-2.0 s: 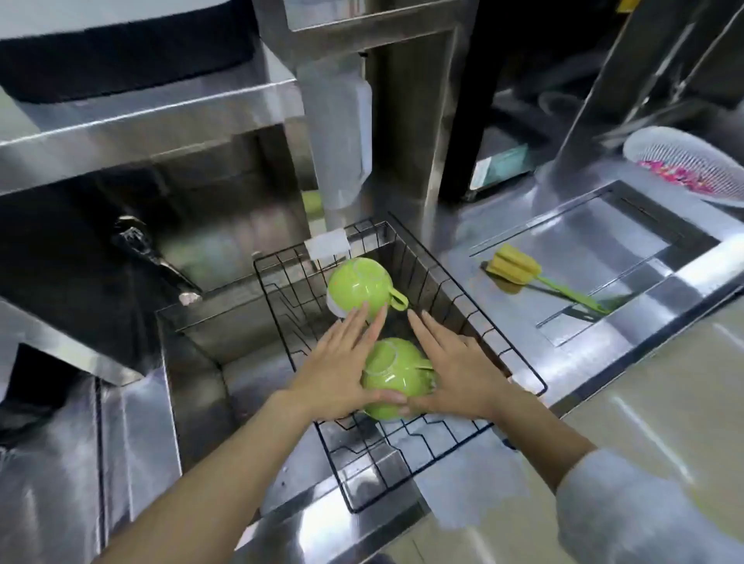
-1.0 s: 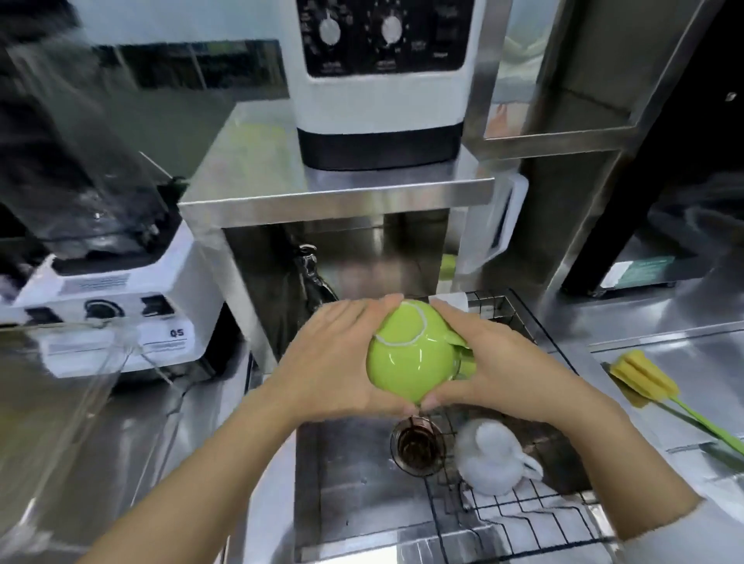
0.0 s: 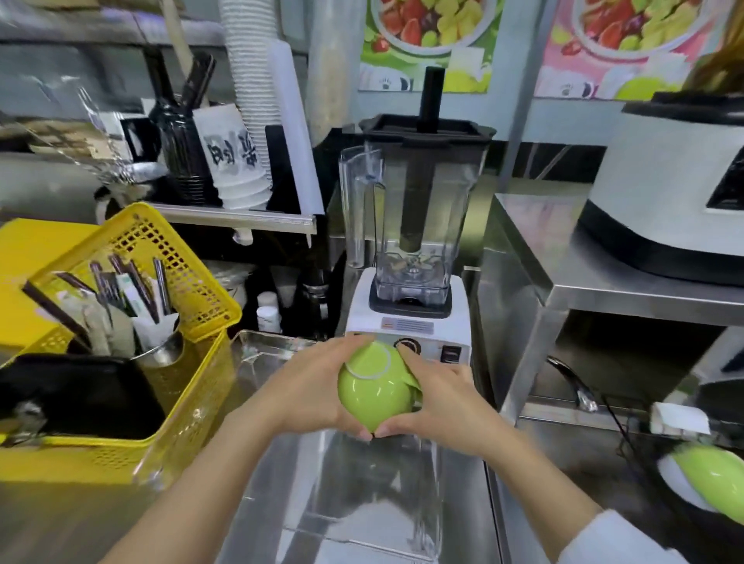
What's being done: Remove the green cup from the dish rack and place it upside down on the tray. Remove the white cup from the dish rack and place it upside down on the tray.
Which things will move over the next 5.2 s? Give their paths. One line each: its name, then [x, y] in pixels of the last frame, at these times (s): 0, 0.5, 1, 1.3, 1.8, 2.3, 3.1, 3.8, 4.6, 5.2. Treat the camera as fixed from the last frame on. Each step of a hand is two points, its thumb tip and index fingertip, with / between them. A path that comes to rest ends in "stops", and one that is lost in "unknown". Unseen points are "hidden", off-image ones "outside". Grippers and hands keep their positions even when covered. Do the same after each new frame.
plain white cup: outside outside outside outside outside outside [639, 407] [373, 459] [368, 482] [368, 482]
left hand: [374, 442]/[374, 334] [386, 425]/[383, 331] [619, 437]/[599, 358] outside outside outside [640, 458]/[628, 356] [358, 529]/[371, 415] [407, 449]/[405, 370] outside/[730, 417]
right hand: [369, 427]/[385, 338] [383, 427]/[399, 343] [584, 433]/[592, 358] [740, 503]/outside outside outside [646, 485]/[640, 372] [353, 542]/[375, 445] [406, 478]/[414, 381] [736, 484]/[742, 420]

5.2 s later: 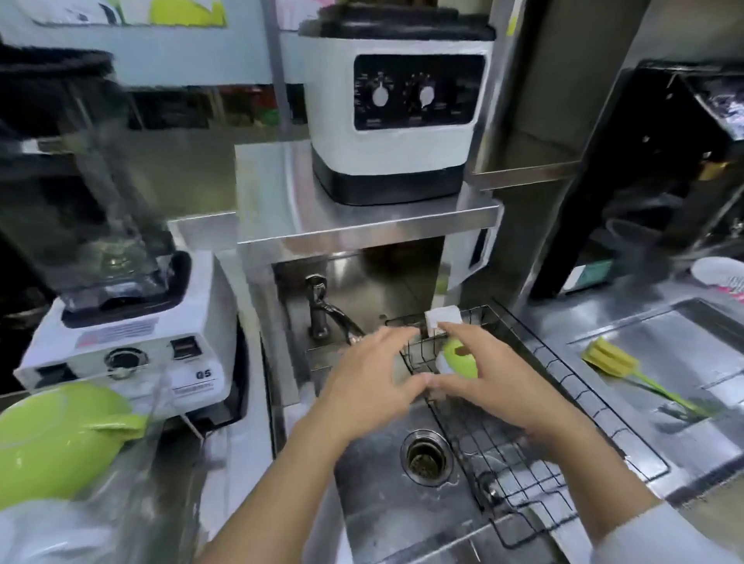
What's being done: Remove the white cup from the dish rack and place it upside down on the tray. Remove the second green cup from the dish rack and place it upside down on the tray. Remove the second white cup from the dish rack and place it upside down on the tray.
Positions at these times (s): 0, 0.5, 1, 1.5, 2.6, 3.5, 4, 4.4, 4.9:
green cup: [460, 358] [472, 354] [474, 353] [504, 319] outside outside outside stops
white cup with gold handle and logo: [443, 365] [443, 365] [443, 365] [443, 365] [443, 365] [443, 365] [443, 365] [460, 358] [455, 370]
left hand: [435, 370]/[423, 320] [475, 360]/[455, 330] [488, 366]/[462, 327] [518, 345]/[491, 276] outside outside [168, 334]/[175, 307] [457, 333]/[448, 308] [452, 379]/[445, 341]
right hand: [424, 377]/[435, 318] [479, 371]/[496, 334] [465, 379]/[482, 336] [485, 366]/[514, 300] outside outside [283, 326]/[281, 320] [458, 347]/[466, 328] [457, 385]/[462, 343]

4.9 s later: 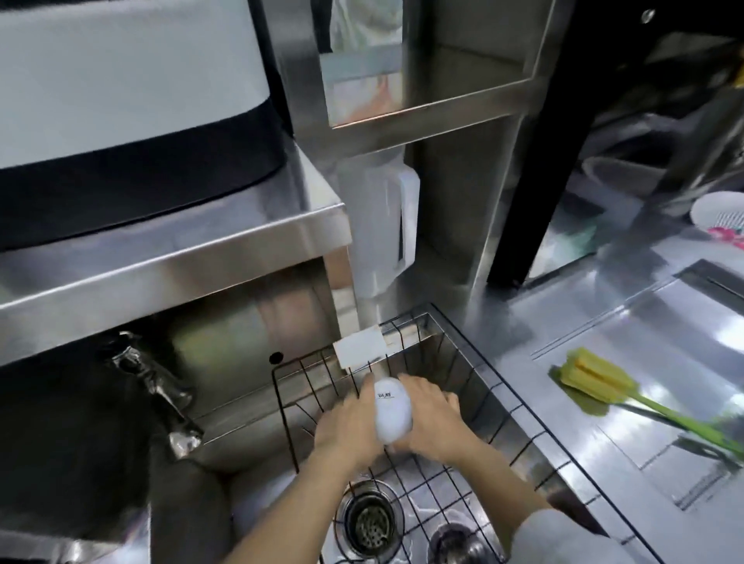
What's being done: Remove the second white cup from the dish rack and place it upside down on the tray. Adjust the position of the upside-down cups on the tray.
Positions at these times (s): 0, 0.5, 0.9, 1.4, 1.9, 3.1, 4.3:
white cup with gold handle and logo: [391, 410] [378, 385] [193, 473] hidden hidden hidden hidden
left hand: [381, 435]/[371, 376] [377, 426]/[362, 342] outside/[166, 411] unknown
right hand: [388, 444]/[396, 373] [370, 438]/[373, 358] outside/[140, 440] unknown

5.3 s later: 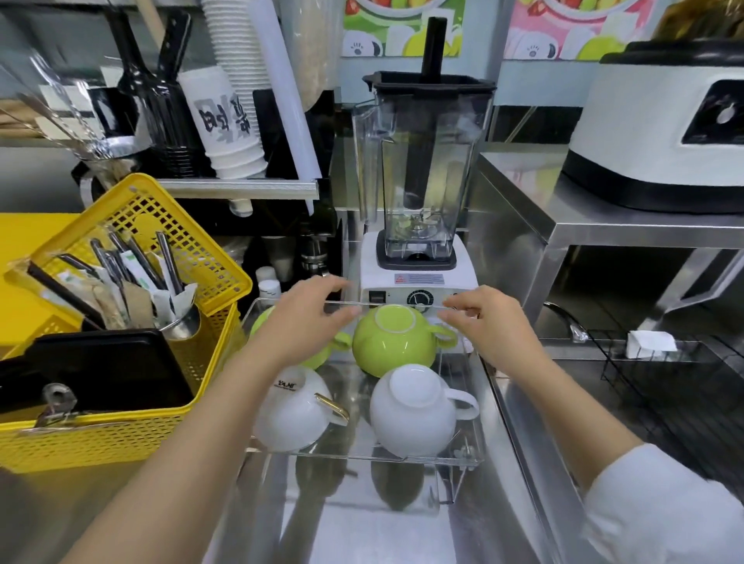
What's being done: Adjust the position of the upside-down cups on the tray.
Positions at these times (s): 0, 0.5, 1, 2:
left hand: [359, 300]/[348, 274] [294, 326]/[284, 293] [286, 331]/[271, 299] [296, 372]/[296, 362]
right hand: [437, 307]/[439, 304] [336, 337]/[344, 323] [333, 332]/[345, 319] [323, 398]/[337, 398]

